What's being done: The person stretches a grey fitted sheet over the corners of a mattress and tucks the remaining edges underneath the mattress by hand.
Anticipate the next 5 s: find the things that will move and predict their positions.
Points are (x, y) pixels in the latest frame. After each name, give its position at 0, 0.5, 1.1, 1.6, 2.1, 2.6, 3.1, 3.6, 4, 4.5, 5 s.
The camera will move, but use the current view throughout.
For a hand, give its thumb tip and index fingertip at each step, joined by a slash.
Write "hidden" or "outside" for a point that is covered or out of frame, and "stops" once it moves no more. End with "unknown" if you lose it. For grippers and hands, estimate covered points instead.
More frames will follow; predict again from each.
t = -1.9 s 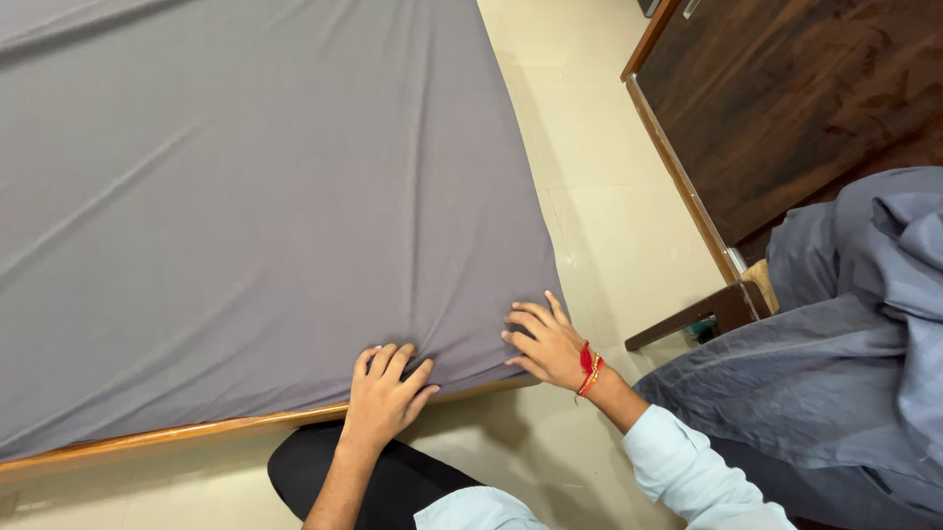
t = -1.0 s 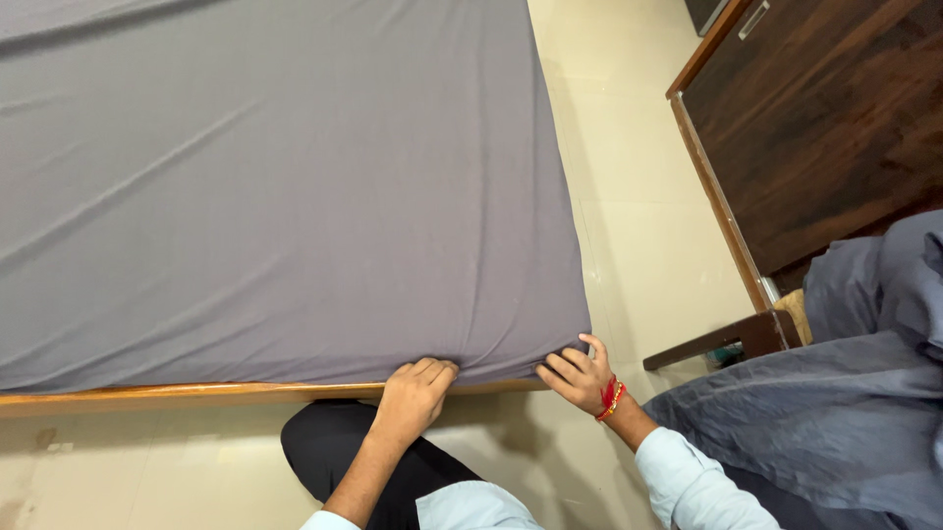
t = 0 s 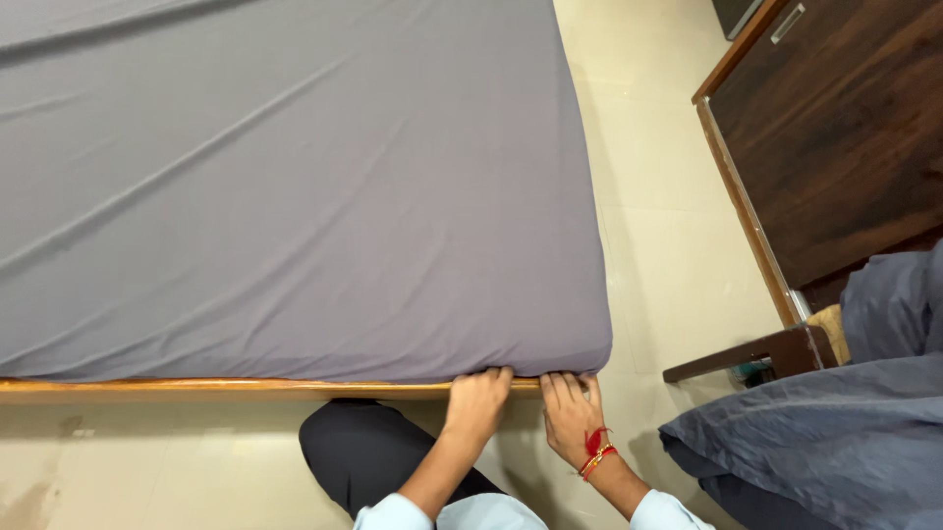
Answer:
grey fitted sheet: (302, 177) (245, 180) (240, 179) (241, 158) (240, 154) (216, 161) (187, 171) (205, 165) (226, 164) (190, 135) (179, 116)
left hand: (495, 391)/(501, 379) (479, 406)/(488, 387) (386, 396)/(389, 366) (392, 404)/(391, 370) (350, 427)/(345, 412) (223, 399)/(222, 374) (189, 402)/(184, 379) (145, 384)/(146, 356) (157, 392)/(159, 376) (169, 380)/(122, 379) (64, 388)/(51, 359)
right hand: (545, 406)/(543, 372) (501, 418)/(493, 400) (434, 409)/(427, 367) (433, 396)/(434, 374) (326, 393)/(302, 369) (265, 449)/(259, 383) (190, 419)/(177, 364) (190, 432)/(175, 364) (152, 409)/(103, 352) (156, 412)/(113, 358) (130, 431)/(100, 364)

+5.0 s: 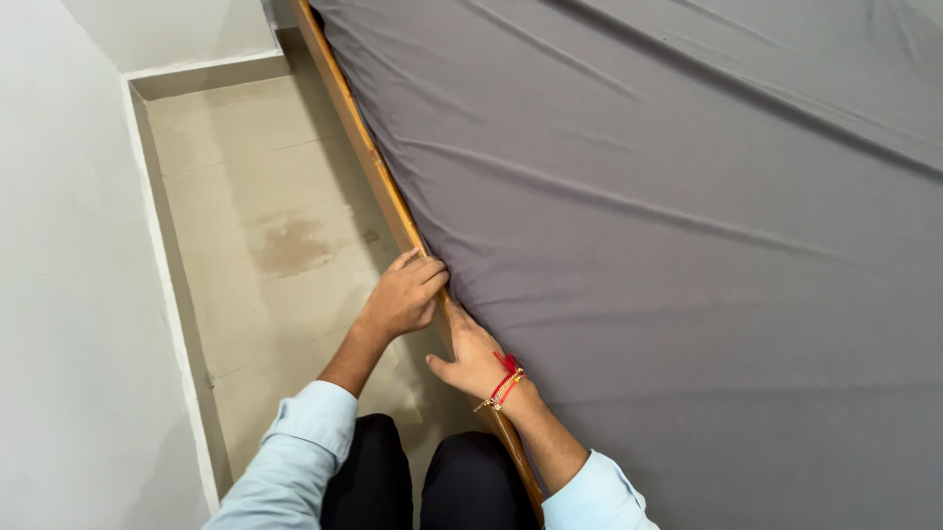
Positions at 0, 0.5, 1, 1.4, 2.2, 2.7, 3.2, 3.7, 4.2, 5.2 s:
grey fitted sheet: (685, 228) (672, 235) (677, 224) (661, 207) (645, 188) (633, 177) (619, 169) (613, 156) (604, 156) (583, 33)
left hand: (430, 293)/(446, 273) (428, 280)/(440, 268) (409, 271)/(437, 247) (431, 264)/(441, 246) (410, 243)/(424, 223) (386, 210)/(407, 188) (378, 216)/(404, 185) (369, 185)/(387, 148) (375, 187)/(396, 164) (355, 119)/(372, 120)
right hand: (430, 359)/(455, 298) (426, 348)/(454, 290) (426, 343)/(461, 278) (398, 341)/(440, 276) (384, 316)/(424, 249) (394, 272)/(429, 218) (377, 249)/(408, 188) (375, 239)/(409, 175) (365, 216)/(403, 158) (332, 167)/(374, 113)

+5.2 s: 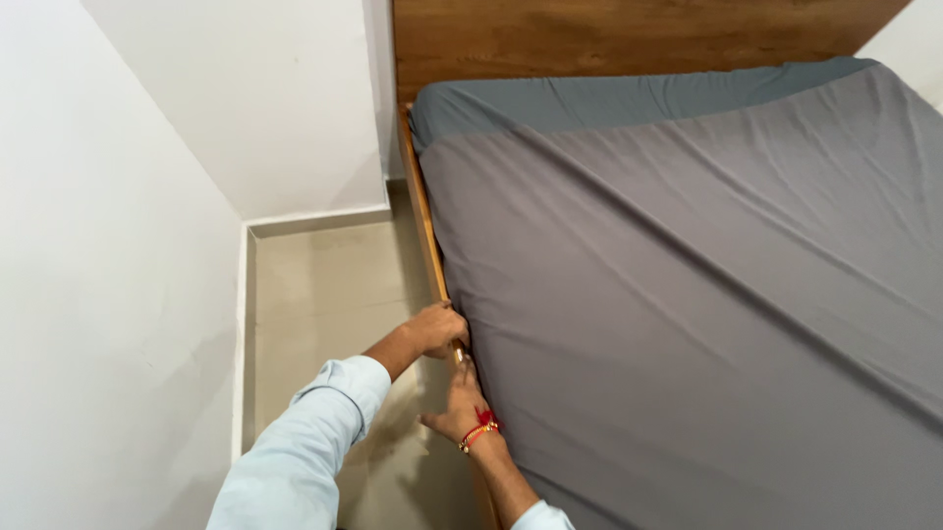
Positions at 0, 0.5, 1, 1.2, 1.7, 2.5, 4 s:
grey fitted sheet: (707, 317) (679, 296) (672, 288) (680, 291) (682, 295) (732, 343) (782, 331)
left hand: (449, 344)/(465, 342) (481, 294)/(456, 284) (480, 272)/(467, 285) (471, 272)/(449, 268) (473, 234)/(438, 229) (505, 248)/(499, 220) (520, 257)/(519, 225)
right hand: (421, 418)/(470, 354) (420, 390)/(458, 338) (456, 328)/(449, 296) (457, 330)/(451, 301) (448, 334)/(449, 308) (544, 305)/(556, 298) (616, 295)/(647, 264)

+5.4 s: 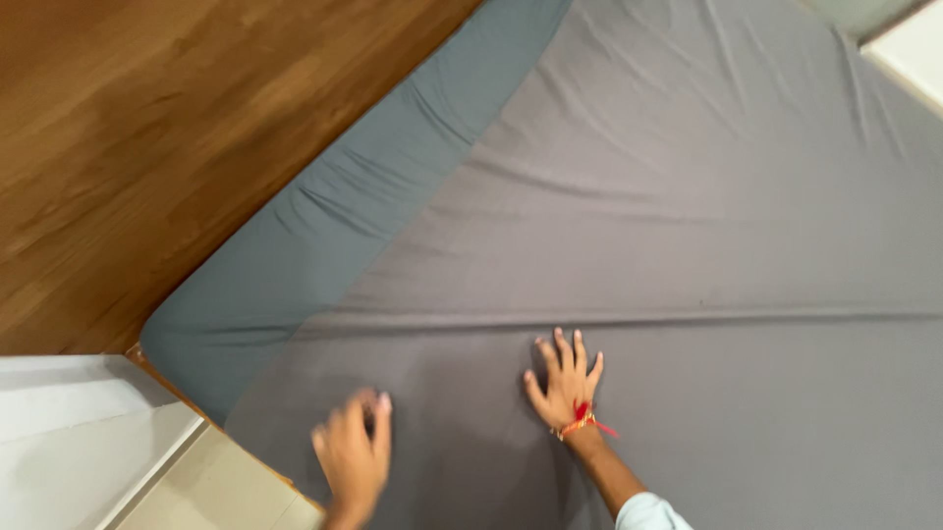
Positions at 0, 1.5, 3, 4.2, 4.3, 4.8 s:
grey fitted sheet: (648, 294) (592, 312) (524, 221) (505, 215) (507, 221) (535, 243)
left hand: (387, 405)/(373, 395) (352, 246)/(322, 194) (344, 195)/(322, 183) (286, 265)/(235, 244) (291, 257)/(239, 240) (282, 245)/(251, 234)
right hand: (527, 367)/(541, 330) (466, 196)/(473, 199) (357, 169)/(359, 156) (330, 181)/(344, 173) (331, 181)/(343, 169) (280, 226)/(294, 207)

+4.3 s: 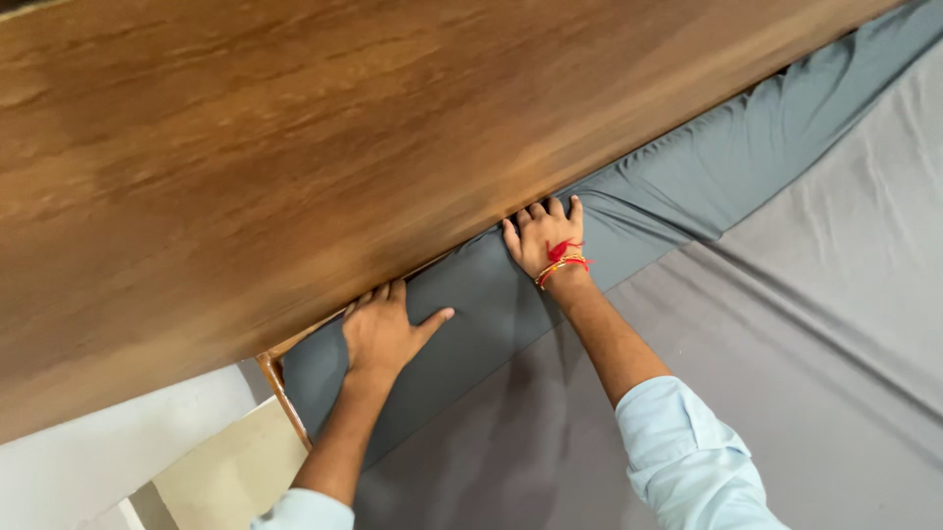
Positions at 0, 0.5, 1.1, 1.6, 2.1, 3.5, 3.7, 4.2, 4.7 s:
grey fitted sheet: (737, 361) (767, 400) (830, 440) (850, 502) outside outside outside outside outside
left hand: (451, 314)/(396, 275) (444, 297)/(411, 272) (481, 289)/(456, 251) (556, 342)/(564, 293) (626, 423)/(635, 375) outside outside outside outside
right hand: (506, 223)/(519, 206) (442, 269)/(457, 242) (599, 303)/(663, 269) (632, 288)/(668, 240) outside outside outside outside outside

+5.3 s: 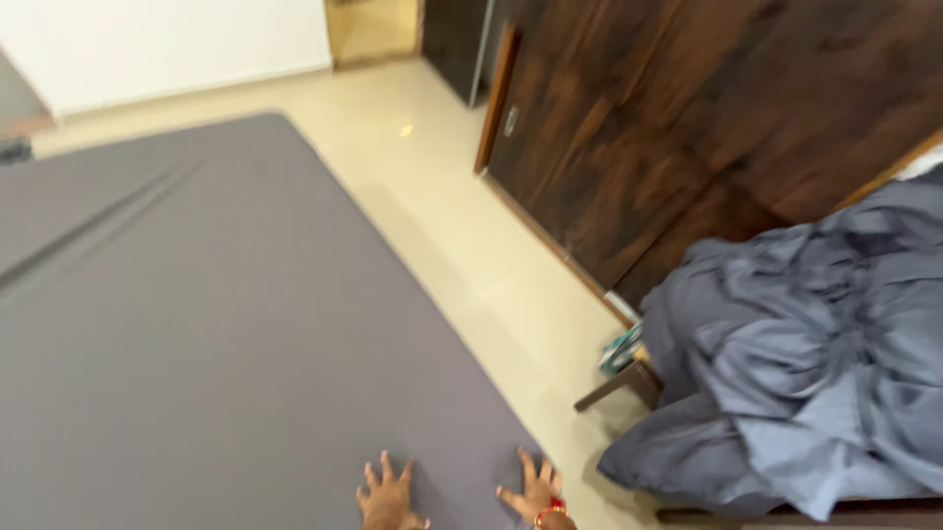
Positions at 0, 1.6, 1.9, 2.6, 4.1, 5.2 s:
right hand: (493, 487)/(517, 443) (719, 210)/(718, 186) (667, 108)/(662, 86) outside (192, 26)/(186, 31) outside

